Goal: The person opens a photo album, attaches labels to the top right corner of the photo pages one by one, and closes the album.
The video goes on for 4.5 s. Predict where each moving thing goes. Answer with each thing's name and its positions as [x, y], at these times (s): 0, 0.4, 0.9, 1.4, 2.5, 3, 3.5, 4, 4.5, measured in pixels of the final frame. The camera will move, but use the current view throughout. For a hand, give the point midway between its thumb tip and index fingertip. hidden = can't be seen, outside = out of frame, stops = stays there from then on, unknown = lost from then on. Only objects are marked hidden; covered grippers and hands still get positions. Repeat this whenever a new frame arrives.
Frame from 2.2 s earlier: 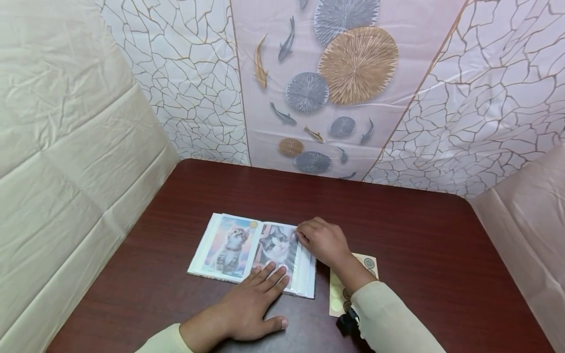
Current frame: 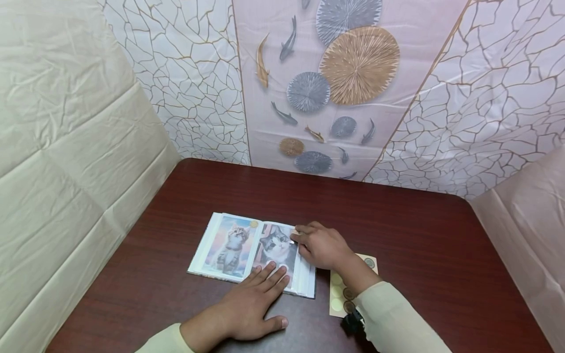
right hand: [299, 239] [300, 242] [310, 248] [321, 260] [319, 283] stops

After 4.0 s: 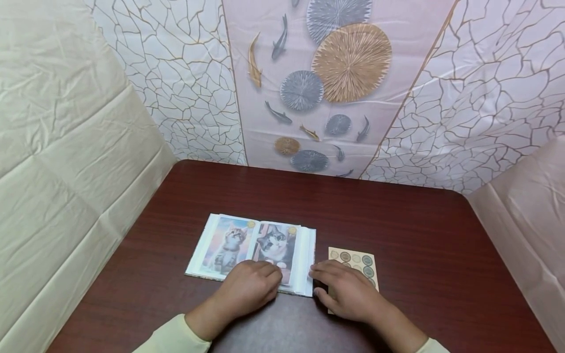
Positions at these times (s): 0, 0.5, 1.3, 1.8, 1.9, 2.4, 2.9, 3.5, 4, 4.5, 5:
left hand: [281, 277] [283, 279] [280, 270] [271, 265] [269, 264] [261, 259] [242, 257] [224, 259] [221, 264] [222, 268] [232, 267]
right hand: [318, 281] [318, 281] [304, 283] stops

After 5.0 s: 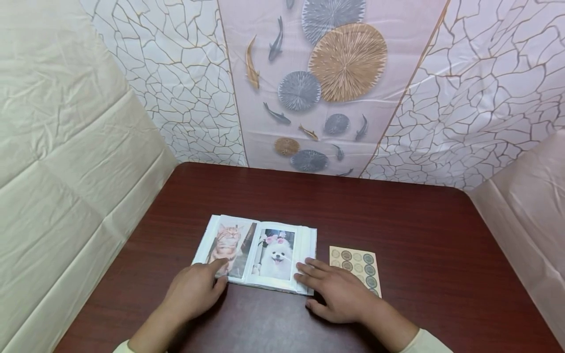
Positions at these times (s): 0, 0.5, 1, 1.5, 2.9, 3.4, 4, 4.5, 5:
left hand: [233, 267] [261, 271] [284, 274] [301, 288] [319, 291] [329, 286] [338, 281] stops
right hand: [306, 286] [309, 283] [321, 283] [339, 285] [352, 296] [354, 293] [354, 302] [354, 306] [350, 294]

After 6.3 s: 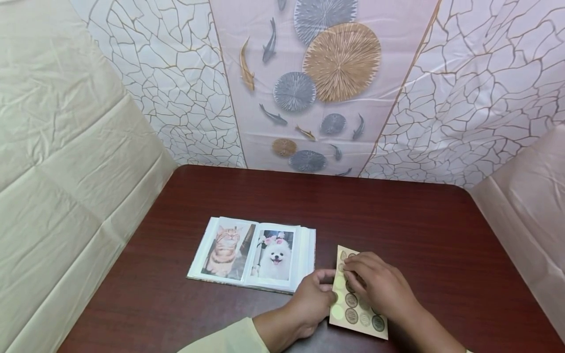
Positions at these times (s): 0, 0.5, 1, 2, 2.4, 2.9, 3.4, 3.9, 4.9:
round gold sticker: [343, 267] [343, 264] [346, 267] [351, 272] [351, 271] [355, 271] [355, 269] [353, 266] [321, 243]
left hand: [344, 284] [342, 283] [343, 279] [340, 277] [330, 280] [292, 274] [266, 281] [261, 286] unknown
right hand: [348, 268] [354, 268] [356, 272] [357, 273] [358, 272] [361, 273] [360, 270] [358, 267] [331, 244]

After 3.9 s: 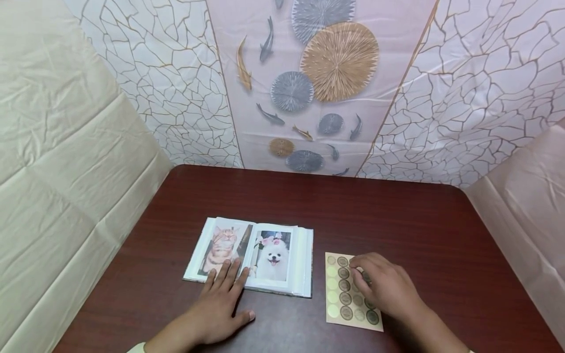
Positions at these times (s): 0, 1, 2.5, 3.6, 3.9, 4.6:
round gold sticker: [351, 267] [320, 244] [282, 227] [266, 224] [263, 223] [253, 222]
right hand: [356, 267] [329, 244] [292, 228] [275, 225] [272, 224] [263, 223]

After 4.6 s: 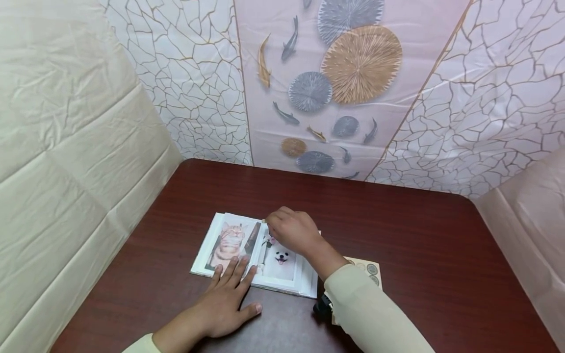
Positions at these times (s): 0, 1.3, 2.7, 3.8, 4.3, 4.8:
right hand: [274, 222] [267, 222] [265, 223] [265, 225] [264, 227] [262, 229]

